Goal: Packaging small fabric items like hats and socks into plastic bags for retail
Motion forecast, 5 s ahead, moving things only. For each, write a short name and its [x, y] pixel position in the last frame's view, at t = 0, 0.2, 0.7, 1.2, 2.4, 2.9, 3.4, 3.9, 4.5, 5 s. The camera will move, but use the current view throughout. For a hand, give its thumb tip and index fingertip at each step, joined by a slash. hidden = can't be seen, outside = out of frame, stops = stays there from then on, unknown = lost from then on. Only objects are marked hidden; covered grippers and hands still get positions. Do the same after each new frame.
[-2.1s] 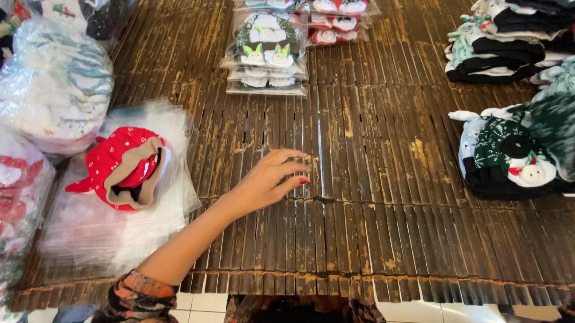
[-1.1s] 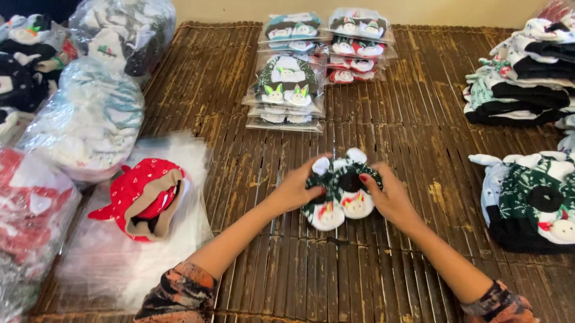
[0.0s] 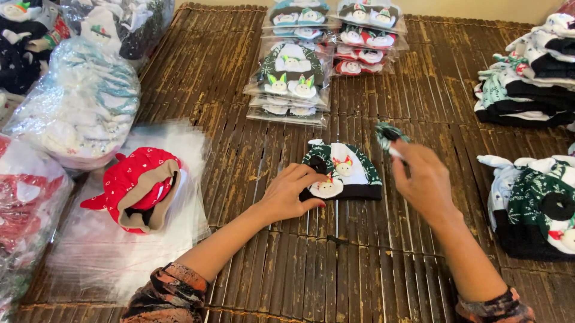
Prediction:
green and white baby hat: [346, 170] [346, 170] [332, 174] [335, 171] [333, 166] stops
green bunny baby bootie: [322, 175] [323, 176] [334, 163] [375, 164] [320, 197] [322, 202] [319, 203] stops
green bunny baby bootie: [391, 140] [393, 163] [393, 172] stops
left hand: [322, 203]/[326, 179] [315, 176]/[316, 161] [311, 173]/[306, 166] [314, 191]/[310, 189] [310, 183]/[310, 180] [309, 190]/[314, 190] [315, 197]/[312, 194] [308, 196]/[309, 193] [312, 194]/[316, 173] [306, 193]/[309, 172]
right hand: [396, 160]/[396, 150] [395, 188]/[390, 175] [349, 172]/[343, 167] [389, 150]/[391, 151] [324, 209]/[319, 193] [347, 201]/[335, 198] [330, 199]/[331, 196] [327, 196]/[327, 196] [326, 193]/[325, 189] [331, 186]/[328, 184]

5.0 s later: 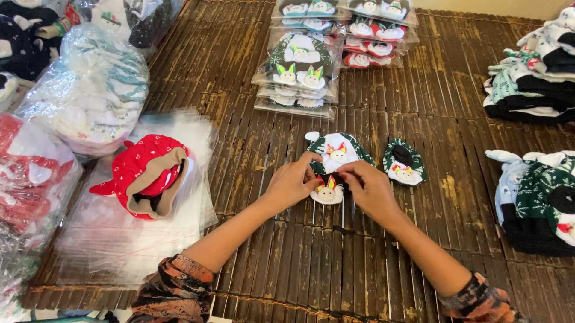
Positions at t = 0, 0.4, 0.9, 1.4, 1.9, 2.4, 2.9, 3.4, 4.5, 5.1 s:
green bunny baby bootie: [402, 162] [402, 162] [402, 162] [401, 158] [353, 182] [365, 188] [359, 195] stops
left hand: [315, 183]/[318, 161] [315, 185]/[318, 161] [332, 170]/[334, 168] [346, 175]/[347, 173] [339, 170]/[347, 166] [352, 166]/[352, 164] [341, 176]/[350, 167] [342, 186]/[349, 183] [347, 181]/[352, 162] [348, 183]/[350, 176]
right hand: [341, 176]/[337, 174] [329, 195]/[328, 171] [427, 162]/[432, 165] [401, 180]/[396, 165] [362, 197]/[350, 180] [354, 194]/[344, 183] [379, 195]/[363, 185] [371, 190]/[369, 188] [364, 187]/[366, 180] [364, 184]/[360, 175]

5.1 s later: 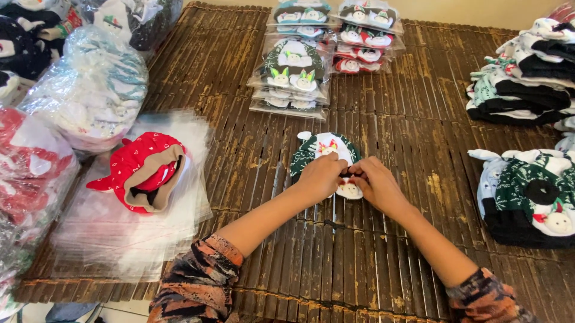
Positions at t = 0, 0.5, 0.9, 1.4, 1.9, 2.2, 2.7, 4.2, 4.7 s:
clear plastic bag: hidden hidden hidden hidden hidden hidden hidden [250, 164] [345, 125]
left hand: [340, 180]/[341, 173] [312, 177]/[312, 171] [301, 179]/[304, 179] [301, 182]/[300, 182] [305, 184]/[306, 183] [306, 180]/[303, 176] [291, 160]/[290, 151] [292, 77]/[292, 48] [327, 173]/[327, 166]
right hand: [354, 180]/[351, 172] [355, 181]/[345, 178] [316, 196]/[316, 190] [325, 185]/[327, 183] [322, 188]/[324, 184] [323, 179]/[324, 175] [328, 174]/[324, 173] [272, 164]/[268, 152] [371, 137]/[367, 140]

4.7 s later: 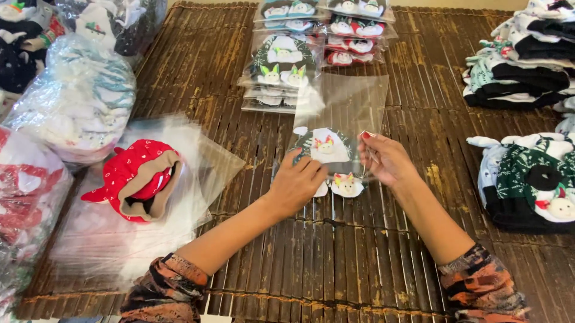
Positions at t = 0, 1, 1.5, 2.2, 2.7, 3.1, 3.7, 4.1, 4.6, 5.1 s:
green and white baby hat: [327, 153] [334, 154] [361, 175] [362, 172] [416, 179] [391, 188] [376, 178] [384, 174] [366, 186] [369, 177]
green bunny baby bootie: [320, 188] [317, 187] [375, 207] hidden hidden [421, 224] [400, 218] [385, 214] [370, 218] [370, 217]
green bunny baby bootie: [346, 185] [353, 180] [401, 189] [431, 204] [457, 218] [432, 219] [415, 216] [401, 214] [393, 211] [392, 208]
clear plastic bag: [340, 124] [331, 124] [342, 139] [336, 138] [338, 134] [342, 136] [344, 133] [341, 140] [341, 143] [350, 140]
left hand: [323, 175]/[323, 168] [318, 141]/[318, 137] [354, 178]/[349, 172] [349, 162]/[347, 158] [341, 158]/[351, 150] [356, 161]/[350, 165] [369, 153]/[370, 136] [370, 157]/[379, 149] [363, 166]/[372, 153] [374, 192]/[388, 173]
right hand: [367, 134]/[363, 137] [350, 158]/[357, 145] [384, 170]/[380, 163] [361, 198]/[362, 178] [442, 197]/[432, 180] [411, 209]/[406, 191] [373, 195]/[371, 177] [382, 187]/[382, 170] [382, 175]/[379, 165] [387, 171]/[399, 151]

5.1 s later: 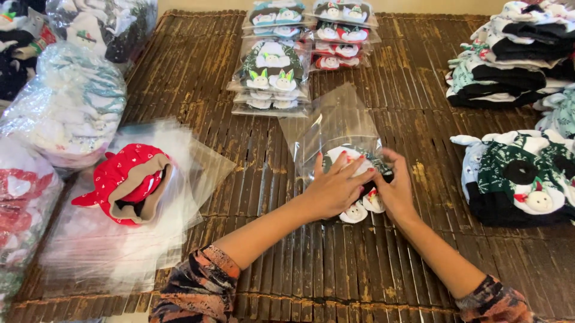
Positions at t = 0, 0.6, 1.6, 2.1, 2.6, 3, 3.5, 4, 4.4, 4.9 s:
green and white baby hat: [352, 173] [353, 174] [363, 161] [358, 156] [360, 153] [356, 149] stops
green bunny baby bootie: [353, 212] [347, 214] [341, 191] [338, 185] [338, 183] [340, 182] [336, 181] [334, 185] [333, 182] [341, 183]
green bunny baby bootie: [374, 202] [373, 207] [374, 196] [370, 189] hidden hidden hidden hidden hidden [362, 181]
clear plastic bag: [335, 139] [350, 150] [361, 142] [358, 137] [355, 135] [353, 132] [351, 132] [351, 136] [350, 134] [351, 130]
left hand: [358, 188]/[371, 170] [334, 207]/[332, 186] [339, 205]/[338, 161] [340, 194]/[337, 155] [331, 173]/[339, 159] [330, 174]/[333, 160] [328, 171]/[327, 166] [333, 174]/[326, 165] [331, 166]/[327, 166] [338, 173]/[330, 164]
right hand: [371, 168]/[382, 149] [368, 175]/[387, 148] [385, 212]/[385, 162] [383, 208]/[381, 160] [346, 183]/[353, 182] [347, 178]/[349, 168] [340, 171]/[345, 170] [340, 175]/[342, 170] [340, 172]/[339, 165] [352, 176]/[356, 157]

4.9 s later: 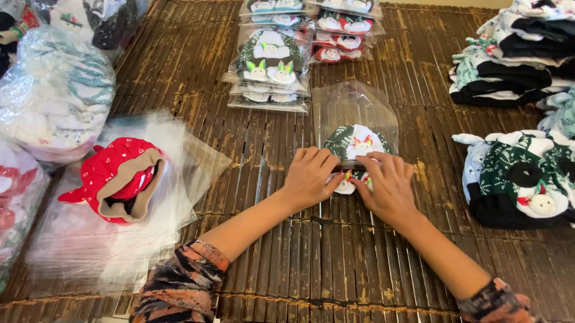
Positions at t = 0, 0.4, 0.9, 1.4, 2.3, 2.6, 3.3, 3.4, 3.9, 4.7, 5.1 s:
green and white baby hat: [358, 149] [358, 148] [357, 149] [360, 149] [362, 150] [348, 152] [349, 160] [349, 159] [354, 156] [349, 140] [351, 139]
green bunny baby bootie: [344, 184] [341, 181] [338, 181] [342, 183] [343, 177] [327, 177] [338, 193] [340, 192] [338, 182] [335, 168] [332, 165]
green bunny baby bootie: [367, 182] hidden hidden hidden [374, 181] [361, 185] [371, 190] [371, 189] [370, 180] [368, 167] [369, 165]
clear plastic bag: [356, 130] [356, 129] [356, 129] [358, 127] [358, 128] [352, 138] [352, 154] [353, 153] [356, 153] [350, 162] [352, 158]
left hand: [342, 174]/[334, 165] [332, 167]/[328, 165] [327, 172]/[327, 161] [333, 169]/[329, 170] [333, 179]/[337, 155] [311, 178]/[319, 155] [326, 207]/[337, 179] [333, 203]/[342, 174] [350, 192]/[362, 169] [344, 205]/[346, 178] [326, 146]/[335, 132]
right hand: [356, 177]/[360, 158] [352, 169]/[352, 167] [351, 169]/[353, 168] [352, 169]/[361, 172] [390, 188]/[385, 162] [376, 192]/[378, 165] [403, 211]/[392, 181] [411, 208]/[399, 186] [344, 197]/[340, 168] [339, 203]/[343, 172] [339, 173]/[340, 159]

